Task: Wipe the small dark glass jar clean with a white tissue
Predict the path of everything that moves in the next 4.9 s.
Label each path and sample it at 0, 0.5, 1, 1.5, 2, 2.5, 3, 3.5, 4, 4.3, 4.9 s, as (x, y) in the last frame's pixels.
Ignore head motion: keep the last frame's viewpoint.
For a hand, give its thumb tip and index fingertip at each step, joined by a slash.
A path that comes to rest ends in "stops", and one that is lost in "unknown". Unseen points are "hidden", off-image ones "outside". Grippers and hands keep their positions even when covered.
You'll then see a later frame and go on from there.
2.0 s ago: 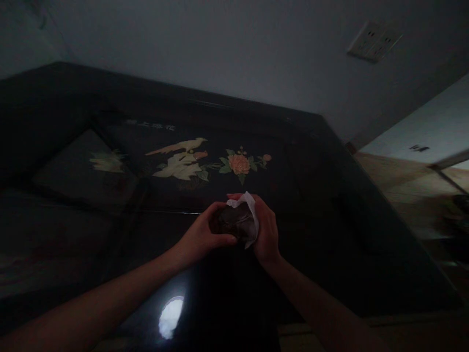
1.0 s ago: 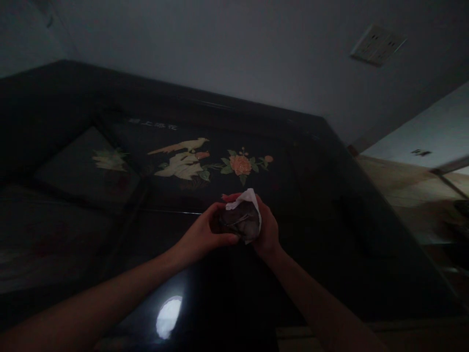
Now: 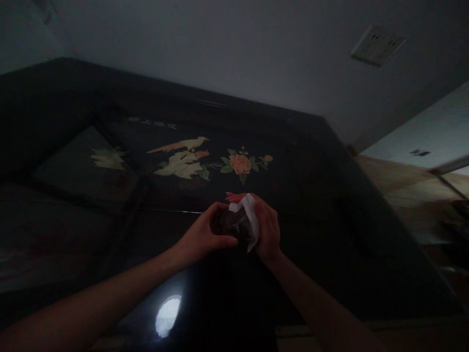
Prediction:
small dark glass jar: (229, 223) (230, 222) (222, 219) (231, 218) (219, 217) (229, 220) (223, 216) (227, 218) (231, 221) (219, 220) (230, 223)
white tissue: (250, 214) (247, 214) (236, 216) (248, 206) (230, 217) (247, 211) (238, 219) (242, 213) (248, 209) (234, 223) (248, 211)
left hand: (240, 242)/(234, 213) (240, 241)/(234, 209) (242, 237)/(230, 210) (240, 234)/(231, 209) (239, 233)/(227, 208) (239, 239)/(231, 212) (238, 234)/(230, 209) (237, 229)/(230, 215) (237, 233)/(232, 216) (240, 238)/(231, 215) (238, 238)/(230, 214)
right hand: (256, 201)/(233, 204) (255, 205)/(236, 199) (246, 212)/(227, 205) (257, 194)/(233, 195) (240, 217)/(224, 202) (256, 199)/(234, 198) (244, 216)/(232, 200) (252, 207)/(232, 200) (257, 201)/(234, 197) (236, 224)/(224, 206) (251, 197)/(231, 200)

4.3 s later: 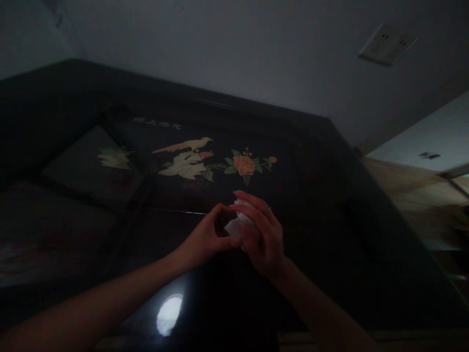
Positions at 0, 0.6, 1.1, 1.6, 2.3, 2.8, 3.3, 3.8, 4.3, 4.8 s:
small dark glass jar: (224, 222) (235, 226) (232, 223) (231, 223) (230, 221) (233, 225) (237, 224) (224, 220) (239, 224) (224, 221)
white tissue: (240, 227) (253, 215) (249, 216) (247, 216) (245, 216) (250, 216) (256, 212) (239, 221) (256, 212) (234, 225)
right hand: (242, 228)/(230, 208) (257, 200)/(237, 202) (257, 212)/(239, 199) (253, 207)/(235, 201) (253, 213)/(238, 202) (258, 204)/(237, 202) (261, 201)/(239, 201) (248, 214)/(231, 208) (259, 198)/(236, 203) (245, 225)/(227, 210)

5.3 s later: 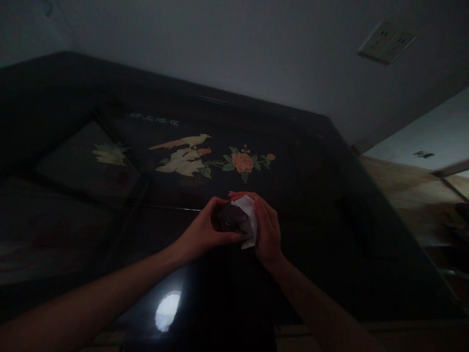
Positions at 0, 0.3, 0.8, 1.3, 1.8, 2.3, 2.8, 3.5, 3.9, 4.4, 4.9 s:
small dark glass jar: (231, 219) (237, 217) (222, 215) (236, 220) (239, 206) (237, 197) (235, 198) (230, 200) (231, 200) (234, 216) (229, 220)
white tissue: (248, 215) (255, 210) (231, 218) (255, 207) (257, 211) (253, 218) (254, 216) (250, 217) (255, 215) (253, 214) (244, 226)
left hand: (243, 238)/(232, 210) (242, 239)/(233, 208) (242, 233)/(231, 207) (241, 238)/(236, 209) (233, 213)/(236, 198) (223, 197)/(235, 194) (220, 192)/(234, 194) (220, 191)/(236, 194) (221, 198)/(234, 195) (241, 239)/(239, 199) (246, 248)/(243, 208)
right hand: (256, 198)/(235, 201) (255, 192)/(235, 196) (242, 216)/(225, 202) (259, 193)/(237, 197) (261, 189)/(248, 186) (265, 188)/(248, 183) (266, 192)/(251, 182) (260, 196)/(244, 184) (269, 190)/(250, 182) (265, 210)/(249, 188) (248, 227)/(236, 202)

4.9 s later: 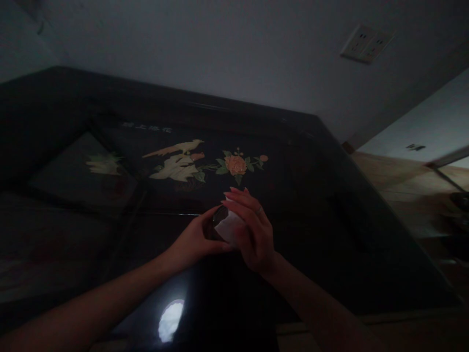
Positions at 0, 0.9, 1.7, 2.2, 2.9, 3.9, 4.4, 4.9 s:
small dark glass jar: (219, 222) (214, 219) (228, 219) (215, 218) (229, 219) (228, 217) (213, 220) (226, 218)
white tissue: (231, 226) (231, 216) (242, 207) (224, 213) (244, 208) (242, 208) (223, 217) (243, 210)
left hand: (235, 248)/(234, 210) (232, 234)/(229, 206) stops
right hand: (235, 227)/(222, 204) (228, 221)/(223, 200) (247, 194)/(227, 198) (228, 218)/(217, 198) (248, 194)/(227, 195) (247, 192)/(226, 196) (230, 217)/(216, 202) (250, 197)/(229, 195)

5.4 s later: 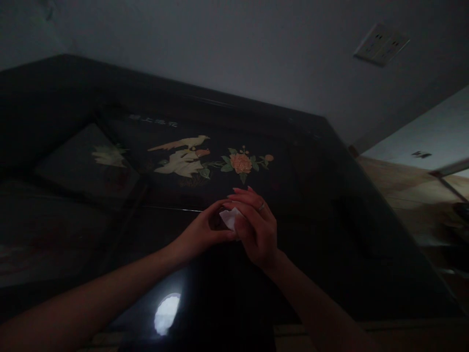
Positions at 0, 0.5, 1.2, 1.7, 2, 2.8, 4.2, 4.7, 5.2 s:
small dark glass jar: (220, 219) (235, 218) (221, 219) (234, 220) (227, 220) (236, 219) (228, 221) (224, 220) (237, 218)
white tissue: (231, 218) (253, 204) (234, 214) (252, 207) (243, 215) (253, 208) (242, 215) (240, 215) (253, 204)
right hand: (239, 218)/(224, 207) (263, 196)/(238, 197) (241, 210)/(227, 205) (261, 196)/(239, 198) (249, 212)/(234, 199) (263, 197)/(240, 197) (252, 209)/(234, 197) (249, 204)/(230, 199) (260, 197)/(238, 195)

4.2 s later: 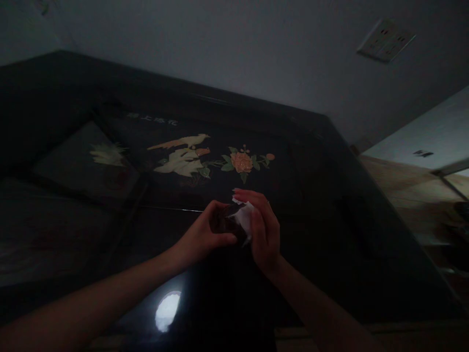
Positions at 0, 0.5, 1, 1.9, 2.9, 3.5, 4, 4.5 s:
small dark glass jar: (229, 222) (225, 222) (238, 220) (240, 222) (237, 221) (242, 216) (241, 211) (235, 210)
white tissue: (244, 217) (241, 217) (255, 205) (256, 207) (255, 210) (260, 210) (257, 215) (252, 210)
left hand: (240, 239)/(232, 212) (241, 241)/(232, 212) (241, 242)/(234, 212) (242, 246)/(234, 213) (241, 244)/(234, 213) (239, 232)/(236, 196) (234, 217)/(233, 205) (236, 218)/(237, 199)
right hand: (253, 211)/(235, 198) (251, 206)/(231, 201) (262, 197)/(239, 196) (259, 193)/(237, 195) (260, 194)/(238, 195) (267, 191)/(245, 189) (267, 192)/(252, 184) (262, 197)/(249, 185)

